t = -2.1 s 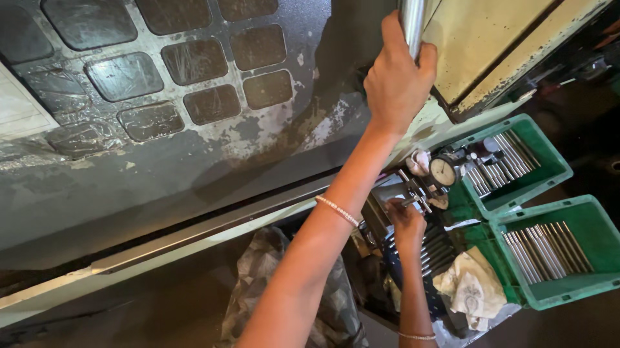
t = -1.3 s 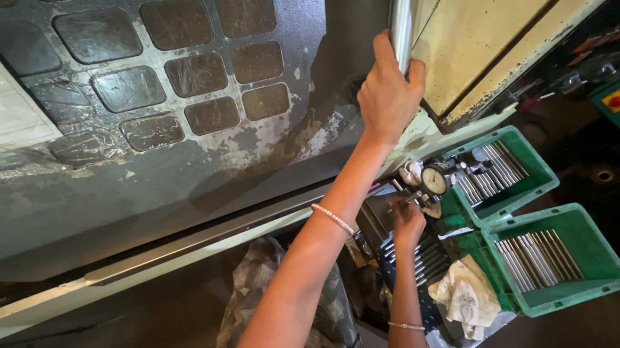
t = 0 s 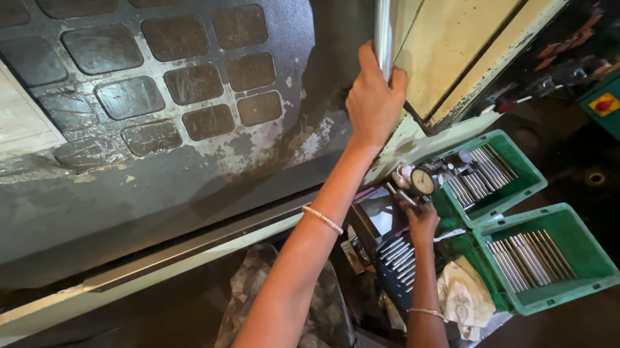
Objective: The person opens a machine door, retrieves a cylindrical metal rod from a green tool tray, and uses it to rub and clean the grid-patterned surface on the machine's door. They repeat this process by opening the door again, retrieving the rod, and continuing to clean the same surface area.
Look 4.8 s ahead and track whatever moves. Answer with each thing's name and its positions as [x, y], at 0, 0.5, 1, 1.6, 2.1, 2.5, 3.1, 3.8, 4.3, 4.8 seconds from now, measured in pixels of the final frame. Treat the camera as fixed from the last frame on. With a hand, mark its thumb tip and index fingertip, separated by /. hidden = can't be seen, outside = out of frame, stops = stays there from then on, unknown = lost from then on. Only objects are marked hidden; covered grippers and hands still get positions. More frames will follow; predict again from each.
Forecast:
machined steel rod: [407, 199] [400, 216] [316, 256] [330, 241] [316, 259] [320, 268] [322, 272] [328, 256] [315, 236] [298, 252]
small metal snap gauge: hidden hidden hidden [317, 253] [309, 265] [315, 267] [312, 273] [294, 257] [298, 253] [288, 267]
left hand: [395, 67]/[374, 42] [387, 115]/[363, 81] [302, 230]/[321, 236] [302, 243]/[313, 255] [302, 250]/[308, 259] [307, 255]/[314, 264] [309, 258]/[318, 269] [268, 248]/[283, 245] [285, 245]/[302, 254] [286, 241]/[289, 268]
right hand: [401, 200]/[410, 201] [400, 221]/[406, 210] [318, 260]/[325, 257] [340, 248]/[332, 248] [325, 273]/[321, 264] [320, 279]/[318, 266] [317, 286]/[314, 270] [311, 267]/[309, 268] [316, 248]/[313, 247] [305, 264]/[304, 257]

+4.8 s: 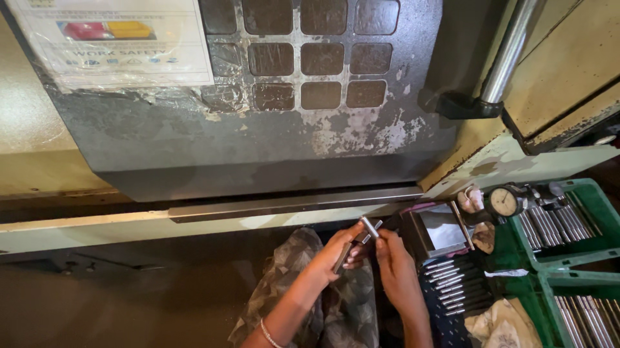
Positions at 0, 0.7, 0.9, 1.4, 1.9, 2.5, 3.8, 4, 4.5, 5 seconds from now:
machined steel rod: [373, 231] [367, 233] [389, 233] [361, 226] [375, 228] [404, 219] [433, 241] [422, 230] [417, 229] [411, 228]
small metal snap gauge: [356, 244] [358, 241] [359, 233] [344, 236] [363, 235] [398, 231] hidden hidden hidden hidden
left hand: [360, 220]/[358, 245] [358, 220]/[359, 242] [354, 219]/[360, 237] [332, 201]/[348, 216] [358, 206]/[368, 215] [389, 203]/[394, 209] [432, 232]/[435, 232] [419, 220]/[423, 224] [316, 148]/[334, 142] [242, 172]/[258, 168]
right hand: [379, 243]/[376, 237] [365, 240]/[359, 242] [375, 232]/[376, 247] [361, 234]/[369, 232] [379, 236]/[385, 229] [399, 231]/[407, 227] [427, 254]/[433, 242] [422, 246]/[425, 233] [307, 167]/[291, 141] [271, 176]/[265, 153]

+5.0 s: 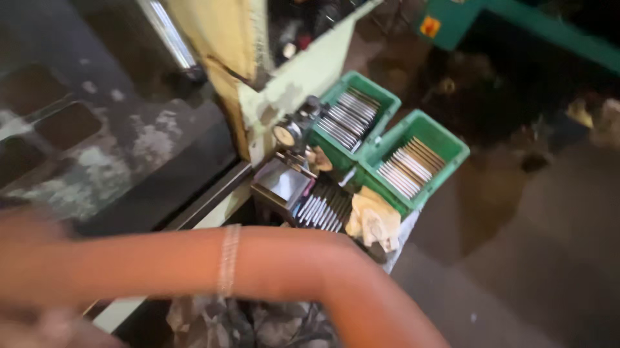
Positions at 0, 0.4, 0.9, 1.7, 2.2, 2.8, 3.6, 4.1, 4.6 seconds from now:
machined steel rod: [241, 192] [229, 196] [342, 137] hidden hidden hidden hidden hidden hidden
plain steel rod: hidden hidden hidden hidden [342, 178] [297, 225] [50, 106] [22, 97] [23, 99]
left hand: outside [216, 193]/[222, 188] [251, 208]/[250, 198] [315, 220]/[305, 205] [330, 242]/[305, 214] [259, 220]/[268, 210] outside unknown
right hand: [33, 258]/[6, 241] [237, 215]/[231, 198] [340, 144]/[341, 147] [323, 157]/[325, 155] [315, 175]/[318, 180] [286, 217]/[276, 222] [26, 104]/outside outside outside

